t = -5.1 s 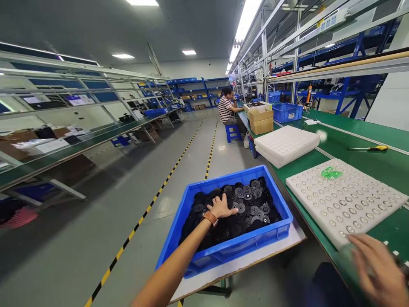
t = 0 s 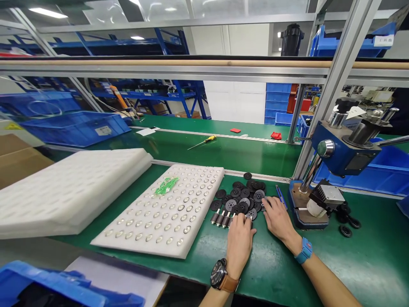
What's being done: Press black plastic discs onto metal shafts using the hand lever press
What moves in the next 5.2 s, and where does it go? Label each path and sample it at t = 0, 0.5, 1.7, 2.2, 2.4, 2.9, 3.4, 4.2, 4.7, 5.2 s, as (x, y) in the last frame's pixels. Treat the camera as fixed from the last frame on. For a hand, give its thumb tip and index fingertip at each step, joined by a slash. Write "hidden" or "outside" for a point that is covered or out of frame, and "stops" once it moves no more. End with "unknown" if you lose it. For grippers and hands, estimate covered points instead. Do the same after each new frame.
metal shaft with dark sleeve: (248, 225) (247, 227) (284, 207) (287, 206) (286, 207) (287, 206) (280, 217) (285, 221) (288, 223) (288, 223)
flat black plastic disc: hidden (261, 207) (286, 206) (289, 212) (289, 212) (284, 204) (277, 216) stops
left hand: (252, 228)/(251, 226) (248, 230)/(251, 222) (290, 204)/(288, 202) (290, 204)/(288, 204) (290, 203)/(288, 203) (288, 201)/(287, 202) (282, 205)/(276, 214) (285, 205)/(285, 195) unknown
right hand: (267, 211)/(263, 200) (263, 212)/(262, 206) (298, 205)/(290, 206) (297, 208)/(293, 196) (298, 209)/(292, 194) (304, 210)/(299, 210) (304, 211)/(297, 210) (288, 220)/(291, 196) unknown

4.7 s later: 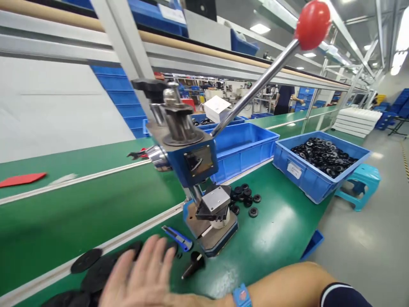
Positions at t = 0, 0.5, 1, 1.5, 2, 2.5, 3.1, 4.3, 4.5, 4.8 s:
metal shaft with dark sleeve: (191, 269) (191, 269) (191, 269) outside (182, 267) hidden hidden (180, 280) (181, 272) (186, 266)
flat black plastic disc: (197, 260) (197, 260) (197, 260) (195, 298) (196, 245) (203, 257) (196, 267) (202, 264) (208, 251) (209, 251)
thick black plastic wheel: (257, 199) (257, 199) (262, 200) (262, 193) (195, 260) (195, 263) (189, 270) (195, 267) (199, 256) (195, 260)

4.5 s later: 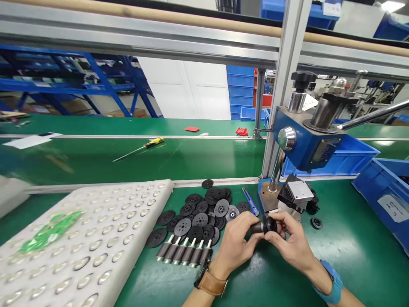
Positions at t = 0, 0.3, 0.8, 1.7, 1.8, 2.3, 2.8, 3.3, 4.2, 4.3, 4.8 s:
flat black plastic disc: (265, 225) (260, 226) (263, 228) (264, 225) (264, 225) (261, 228) (263, 230) (262, 228) (263, 234) stops
thick black plastic wheel: (271, 225) (265, 226) (265, 230) (269, 226) (269, 226) (266, 228) (267, 230) (268, 227) (266, 235) stops
left hand: (261, 232)/(259, 228) (252, 233)/(259, 226) (269, 243)/(270, 231) (259, 231)/(262, 223) (257, 231)/(260, 227) (258, 235)/(256, 238) (259, 235)/(258, 238) (260, 234)/(259, 235) (274, 249)/(269, 232) (274, 251)/(269, 232) (272, 244)/(268, 235)
right hand: (265, 234)/(268, 222) (262, 234)/(263, 220) (260, 241)/(264, 225) (266, 234)/(266, 224) (267, 233)/(268, 226) (267, 235)/(265, 228) (266, 236)/(267, 231) (267, 235)/(266, 227) (261, 250)/(263, 228) (262, 250)/(263, 228) (263, 251)/(264, 231)

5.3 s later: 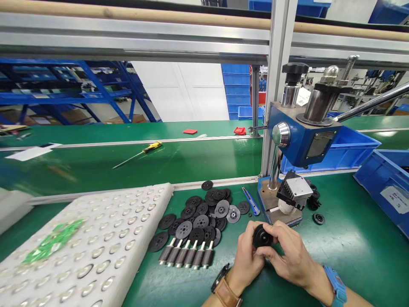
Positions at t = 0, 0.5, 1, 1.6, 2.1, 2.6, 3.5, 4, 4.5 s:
metal shaft with dark sleeve: hidden hidden (258, 200) (302, 176) (299, 175) (294, 176) stops
flat black plastic disc: (261, 236) (261, 235) (270, 201) hidden hidden hidden hidden hidden hidden
thick black plastic wheel: (264, 237) (264, 235) (275, 200) hidden hidden hidden hidden hidden hidden
press lever with red knob: (375, 103) (375, 103) (375, 103) (375, 103) (375, 103) (375, 103) outside (383, 165) (370, 167)
left hand: (266, 240)/(268, 233) (269, 239)/(267, 231) (268, 198)/(257, 194) (315, 175)/(303, 169) (314, 176)/(305, 170) (309, 177)/(304, 176) stops
right hand: (263, 251)/(263, 231) (262, 247)/(264, 228) (324, 226)/(315, 216) (314, 212)/(306, 178) (287, 215)/(286, 191) (283, 218)/(284, 190) unknown

